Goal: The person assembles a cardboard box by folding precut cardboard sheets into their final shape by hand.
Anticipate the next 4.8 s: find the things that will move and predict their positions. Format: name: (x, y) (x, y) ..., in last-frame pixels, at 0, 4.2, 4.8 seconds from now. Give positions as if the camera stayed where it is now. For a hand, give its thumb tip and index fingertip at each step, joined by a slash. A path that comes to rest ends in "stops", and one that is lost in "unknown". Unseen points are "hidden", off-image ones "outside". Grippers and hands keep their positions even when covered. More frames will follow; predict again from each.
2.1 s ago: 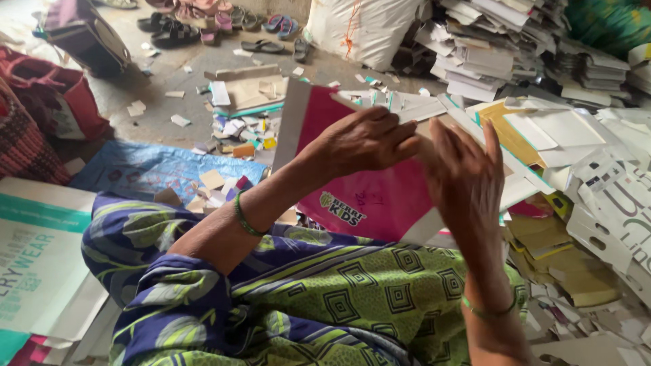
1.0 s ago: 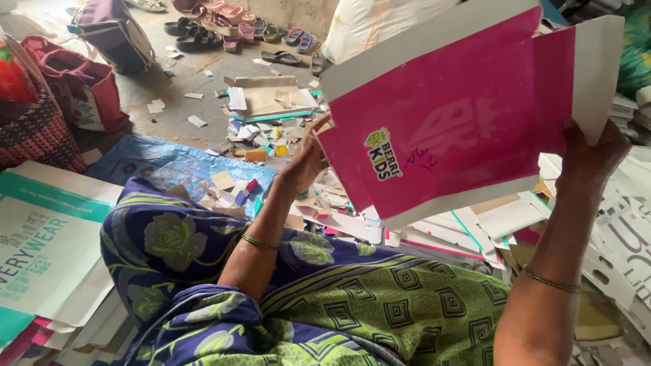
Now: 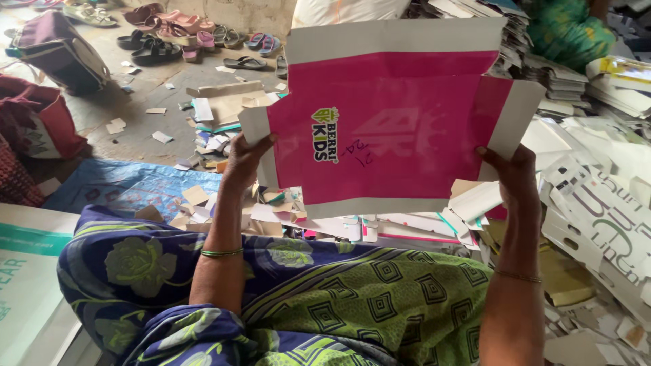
white and teal cardboard box blank with brown inside: hidden (458, 156) (413, 150)
left hand: (275, 139)/(276, 135) (153, 174)/(140, 156) (327, 157)/(329, 158)
right hand: (481, 153)/(486, 143) (512, 187)/(520, 183) (471, 171)/(487, 152)

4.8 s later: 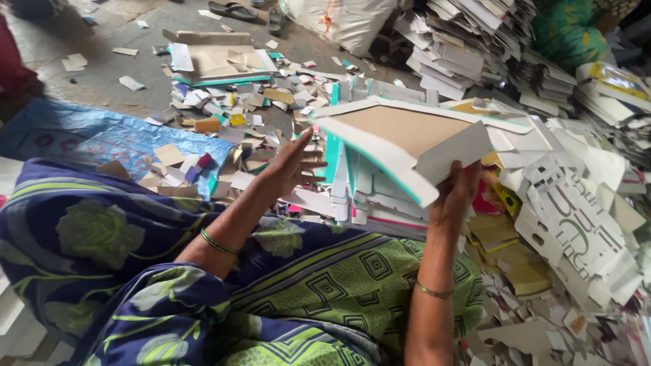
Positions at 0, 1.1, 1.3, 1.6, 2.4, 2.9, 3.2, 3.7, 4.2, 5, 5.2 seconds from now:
white and teal cardboard box blank with brown inside: (402, 137) (317, 130) (324, 133) (310, 150) (306, 157) (308, 154) (294, 150) (288, 158) (283, 169) (277, 160) (279, 158)
left hand: (314, 131)/(315, 133) (257, 101)/(249, 89) (266, 105)/(244, 78) (283, 117)/(232, 68) (236, 90)/(236, 96) (259, 94)/(265, 74) (240, 83)/(242, 84) (336, 157)/(352, 129) (307, 134)/(334, 104) (306, 90)/(290, 92) (293, 85)/(273, 90)
right hand: (455, 166)/(472, 150) (380, 153)/(415, 123) (374, 149)/(377, 147) (373, 165)/(372, 151) (390, 166)/(392, 155) (386, 165)/(386, 153) (382, 158)/(381, 144) (367, 157)/(362, 148) (357, 168)/(350, 161) (330, 175)/(392, 145) (332, 177)/(384, 150)

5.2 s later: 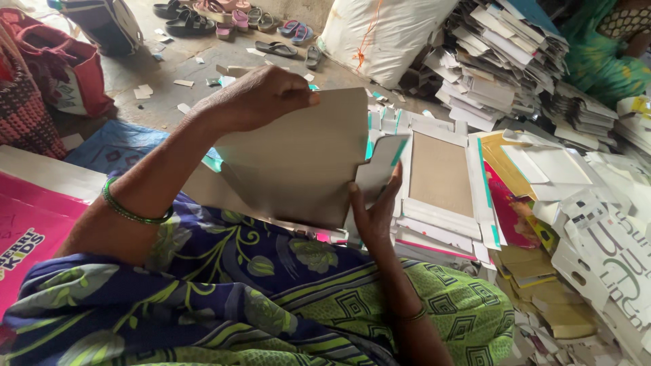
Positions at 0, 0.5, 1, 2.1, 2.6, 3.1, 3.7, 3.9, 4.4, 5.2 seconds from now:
white and teal cardboard box blank with brown inside: (300, 168) (291, 173) (331, 128) (389, 107) (375, 110) (369, 127) (339, 155) (344, 171) (345, 180) (367, 197)
left hand: (313, 102)/(296, 106) (283, 94)/(271, 94) (303, 84)/(303, 40) (273, 143)/(279, 145) (236, 107)/(236, 90) (234, 101)/(235, 87) (251, 113)/(252, 99) (258, 118)/(255, 106) (296, 145)/(294, 103) (337, 166)/(343, 155)
right hand: (350, 188)/(400, 163) (382, 187)/(378, 179) (408, 138)/(406, 132) (440, 182)/(439, 169) (422, 183)/(428, 173) (427, 184)/(475, 186) (367, 114)/(357, 85) (366, 154)/(360, 140) (365, 150)/(361, 140) (353, 169)/(340, 156)

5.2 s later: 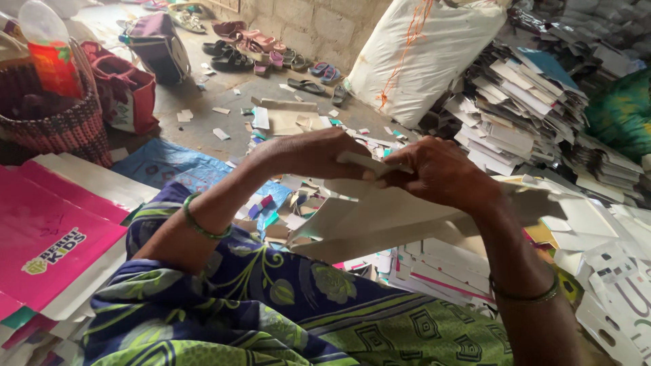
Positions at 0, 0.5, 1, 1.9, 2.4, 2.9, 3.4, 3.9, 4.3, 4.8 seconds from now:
white and teal cardboard box blank with brown inside: (397, 211) (392, 214) (396, 203) (383, 176) (301, 137) (310, 189) (300, 193) (313, 176) (316, 195) (359, 166)
left hand: (372, 181)/(376, 172) (356, 161)/(359, 159) (347, 159)/(349, 154) (351, 179)/(366, 139) (376, 137)/(379, 128) (374, 187)/(390, 177) (337, 165)/(337, 166) (324, 117)/(327, 113) (324, 107)/(320, 102) (287, 136)/(238, 81)
right hand: (384, 185)/(373, 173) (377, 172)/(369, 167) (379, 183)/(380, 148) (427, 141)/(425, 127) (412, 161)/(436, 113) (412, 191)/(401, 176) (506, 182)/(512, 180) (366, 193)/(396, 141) (388, 166)/(387, 154) (453, 158)/(456, 155)

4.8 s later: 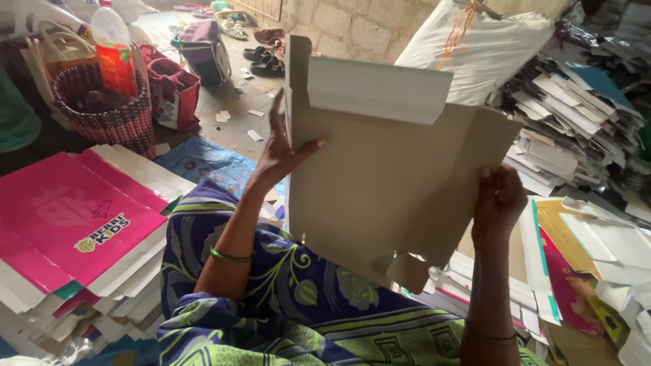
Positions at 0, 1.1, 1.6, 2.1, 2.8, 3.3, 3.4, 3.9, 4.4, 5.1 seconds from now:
white and teal cardboard box blank with brown inside: (387, 173) (354, 212) (353, 217) (355, 239) (365, 244) (358, 238) (361, 238) (348, 231) (325, 170) (359, 145)
left hand: (318, 140)/(275, 85) (339, 166)/(351, 152) (362, 172)/(360, 170) (373, 212)/(384, 206) (387, 213)/(382, 210) (382, 209)/(391, 202) (386, 209)/(394, 200) (382, 192)/(389, 185) (308, 113)/(310, 104) (269, 112)/(263, 102)
right hand: (484, 172)/(487, 169) (444, 202)/(437, 194) (416, 175)/(426, 140) (406, 218)/(397, 209) (407, 209)/(406, 209) (407, 210)/(404, 197) (406, 218)/(406, 201) (409, 207)/(408, 200) (532, 202)/(536, 203) (434, 201)/(477, 168)

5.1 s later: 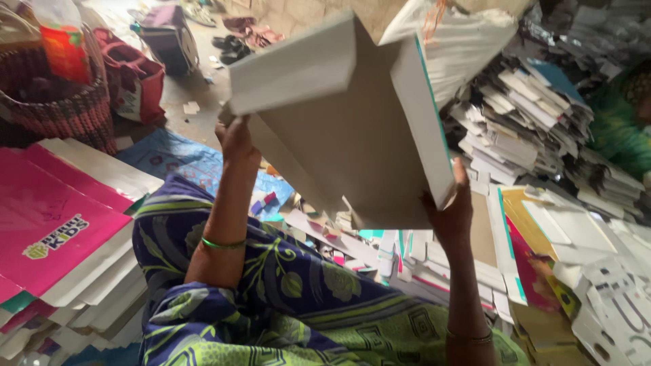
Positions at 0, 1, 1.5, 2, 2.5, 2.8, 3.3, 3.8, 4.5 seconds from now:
white and teal cardboard box blank with brown inside: (346, 137) (344, 183) (336, 204) (345, 219) (336, 219) (336, 223) (302, 151) (336, 160) (326, 171)
small torn cardboard corner tab: hidden hidden hidden hidden (393, 181) (402, 192) (415, 219) hidden hidden
left hand: (250, 102)/(244, 91) (346, 166)/(338, 110) (332, 151)/(334, 140) (357, 175)/(356, 170) (348, 161)/(354, 153) (353, 181)/(360, 175) (248, 97)/(247, 74) (265, 93)/(263, 78) (273, 99)/(275, 108)
right hand: (420, 193)/(461, 161) (412, 155)/(414, 148) (390, 170)/(397, 151) (378, 169)/(380, 167) (399, 167)/(394, 160) (397, 195)/(390, 180) (424, 194)/(417, 168) (413, 156)/(425, 139) (426, 165)/(419, 165)

